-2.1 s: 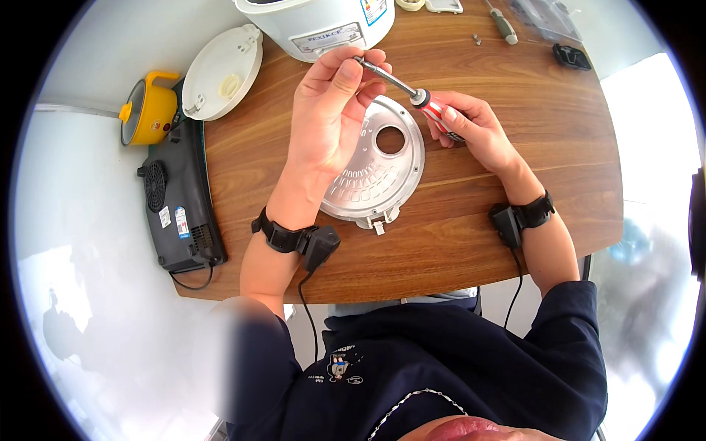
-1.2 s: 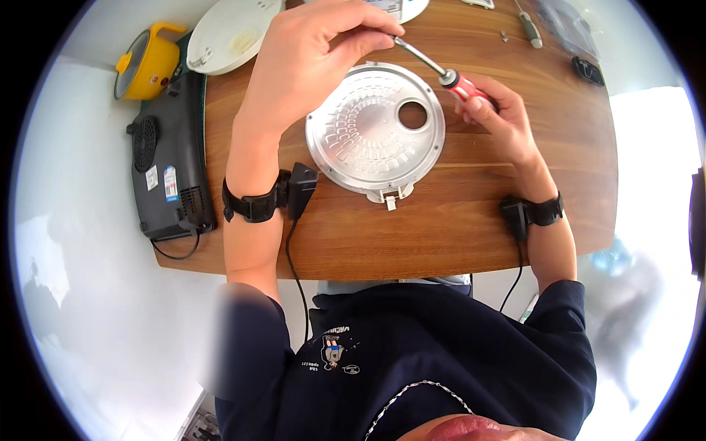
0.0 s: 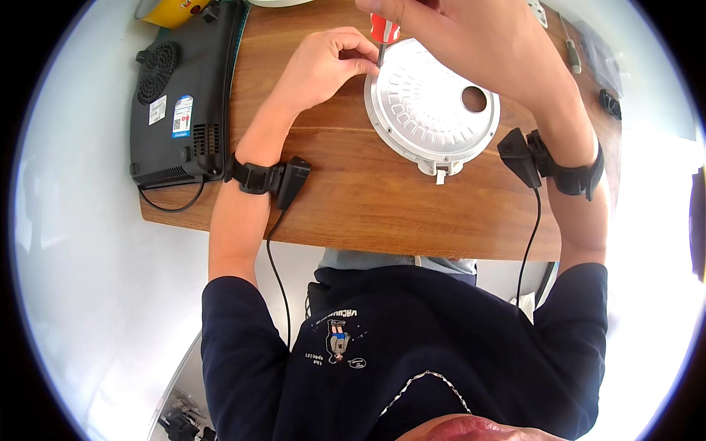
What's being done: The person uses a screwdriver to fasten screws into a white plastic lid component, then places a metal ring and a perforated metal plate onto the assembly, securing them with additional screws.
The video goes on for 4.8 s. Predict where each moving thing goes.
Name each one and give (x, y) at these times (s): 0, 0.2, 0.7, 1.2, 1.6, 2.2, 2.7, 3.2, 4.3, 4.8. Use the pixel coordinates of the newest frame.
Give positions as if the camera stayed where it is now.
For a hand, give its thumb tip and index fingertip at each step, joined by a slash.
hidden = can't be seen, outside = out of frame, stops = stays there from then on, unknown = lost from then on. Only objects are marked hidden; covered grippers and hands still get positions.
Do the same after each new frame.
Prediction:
red and white flag-pattern screwdriver: (384, 28) (375, 36) (371, 37) (374, 43) (370, 52) (368, 60) (361, 68) (371, 67) (387, 58) (385, 61)
small metal screw: (378, 69) (377, 70) (376, 70) (378, 70) (379, 69) (351, 93) (343, 99) (348, 97) (359, 87) (362, 89)
left hand: (374, 66)/(374, 61) (371, 68)/(371, 62) (370, 66)/(372, 60) (373, 69)/(373, 60) (374, 66)/(376, 59) (386, 89)/(384, 55) (386, 90)/(383, 56) (386, 91)/(386, 56) stops
right hand: outside (365, 3)/outside (365, 6)/outside (384, 5)/outside (385, 9)/outside (381, 21)/outside (359, 37)/outside (378, 37)/outside (407, 28)/(424, 7) (371, 6)/outside

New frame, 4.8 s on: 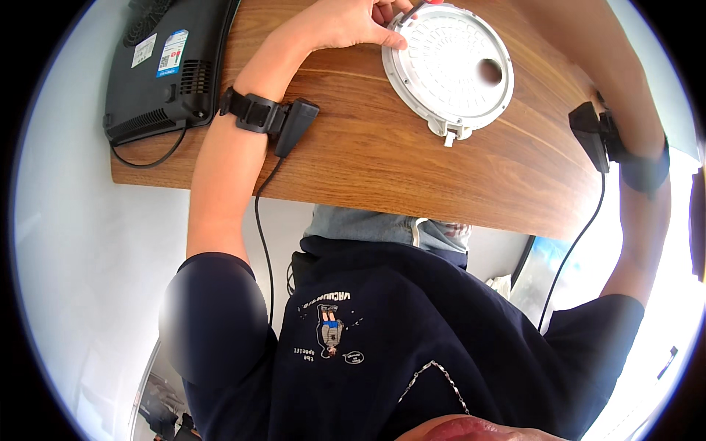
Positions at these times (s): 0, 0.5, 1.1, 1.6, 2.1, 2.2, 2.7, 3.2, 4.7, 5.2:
red and white flag-pattern screwdriver: (428, 2) (412, 4) (418, 4) (419, 3) outside outside (419, 2) outside hidden hidden
round lid with perforated metal plate: (448, 67) (437, 65) (442, 66) (446, 69) (450, 70) (433, 67) (449, 71) (436, 67) (442, 73) (442, 73)
small metal screw: (397, 25) (384, 25) (391, 23) (395, 23) (402, 21) (381, 22) (400, 23) (384, 22) (406, 25) (406, 25)
left hand: (399, 47)/(404, 17) (389, 48)/(395, 17) (400, 46)/(404, 17) (419, 60)/(425, 10) (419, 62)/(410, 19) (415, 60)/(404, 18) (414, 59)/(404, 19) (410, 60)/(398, 19) (388, 6)/outside (524, 25)/(518, 21)

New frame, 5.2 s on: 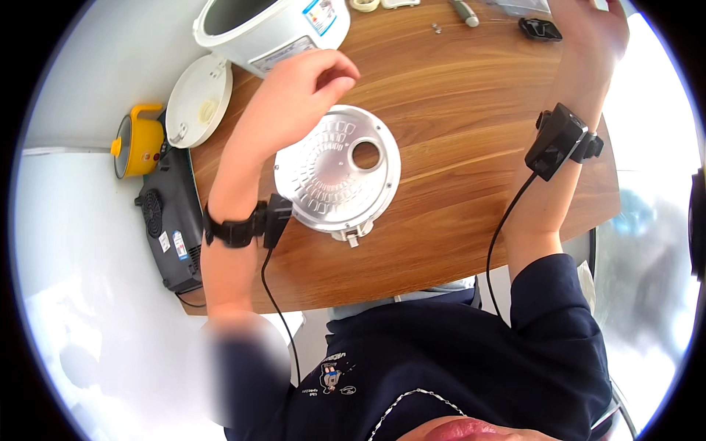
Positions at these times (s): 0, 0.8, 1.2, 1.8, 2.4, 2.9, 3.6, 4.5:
small metal screw: (435, 26) (444, 31) (447, 30) hidden hidden hidden hidden (290, 52)
left hand: (349, 80)/(350, 74) (442, 32)/(441, 29) (452, 24)/(454, 18) (165, 69)/(185, 55) (151, 82)/(165, 60) (172, 71)/(185, 51) (157, 76)/(173, 58) (284, 59)/(286, 57)

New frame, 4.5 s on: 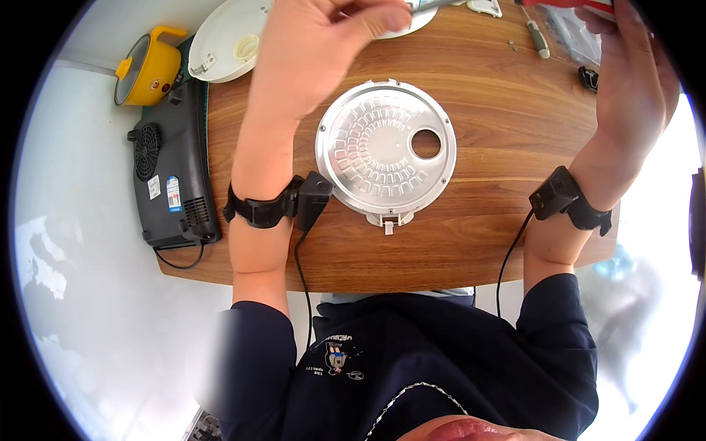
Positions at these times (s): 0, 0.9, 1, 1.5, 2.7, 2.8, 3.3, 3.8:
red and white flag-pattern screwdriver: hidden (421, 37) (422, 36) (414, 44) (415, 52) (412, 56) (421, 55) (418, 63)
small metal screw: (409, 11) (399, 81) (400, 81) (398, 82) (405, 87) stops
left hand: (397, 14)/(397, 14) (394, 74)/(394, 73) (395, 75)/(395, 74) (395, 77)/(396, 75) (394, 81)/(396, 75) (393, 82)/(395, 75) (393, 82)/(396, 76) (398, 79)/(402, 73)

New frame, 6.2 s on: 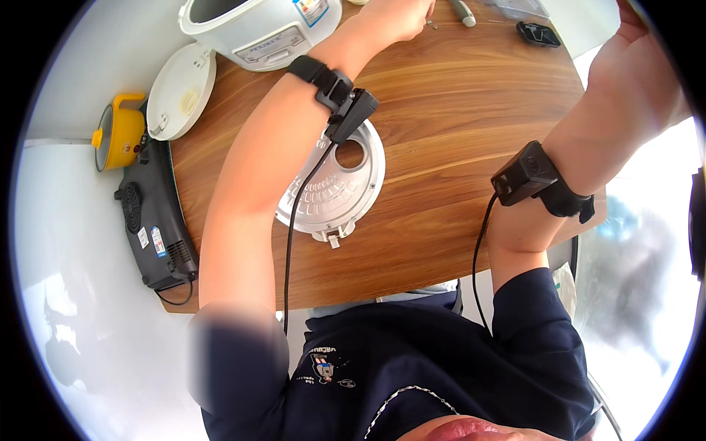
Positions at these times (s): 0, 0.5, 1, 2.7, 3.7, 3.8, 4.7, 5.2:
red and white flag-pattern screwdriver: hidden hidden hidden (334, 83) (338, 98) (339, 99) (348, 100) (367, 99)
small metal screw: (429, 23) (437, 26) (272, 18) (366, 116) (374, 118) (375, 118) (348, 134) (356, 128)
left hand: (425, 19)/(426, 16) (440, 19)/(440, 18) (264, 25)/(278, 9) (347, 116)/(353, 115) (362, 117)/(363, 109) (361, 118)/(362, 111) (362, 123)/(366, 113) (365, 127)/(363, 114)

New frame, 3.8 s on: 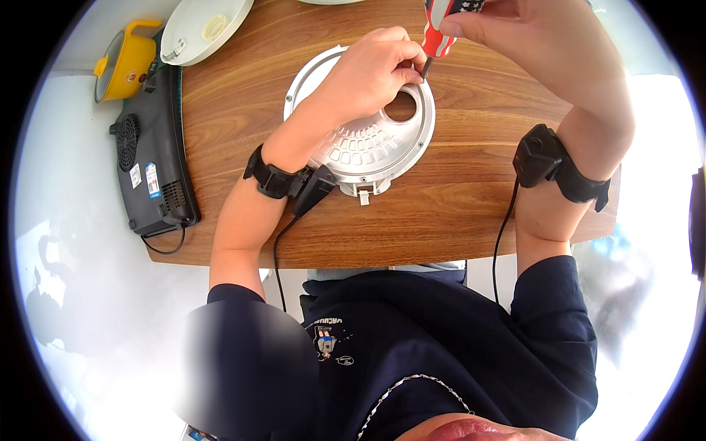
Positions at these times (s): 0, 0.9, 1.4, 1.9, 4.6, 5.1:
red and white flag-pattern screwdriver: (438, 39) (442, 44) (454, 51) (449, 52) hidden hidden
left hand: (412, 74)/(415, 67) (413, 79)/(419, 70) (415, 83)/(417, 70) (416, 88)/(415, 76) outside outside
right hand: (449, 17)/outside (447, 13)/outside (439, 15)/outside (466, 22)/(459, 6) unknown

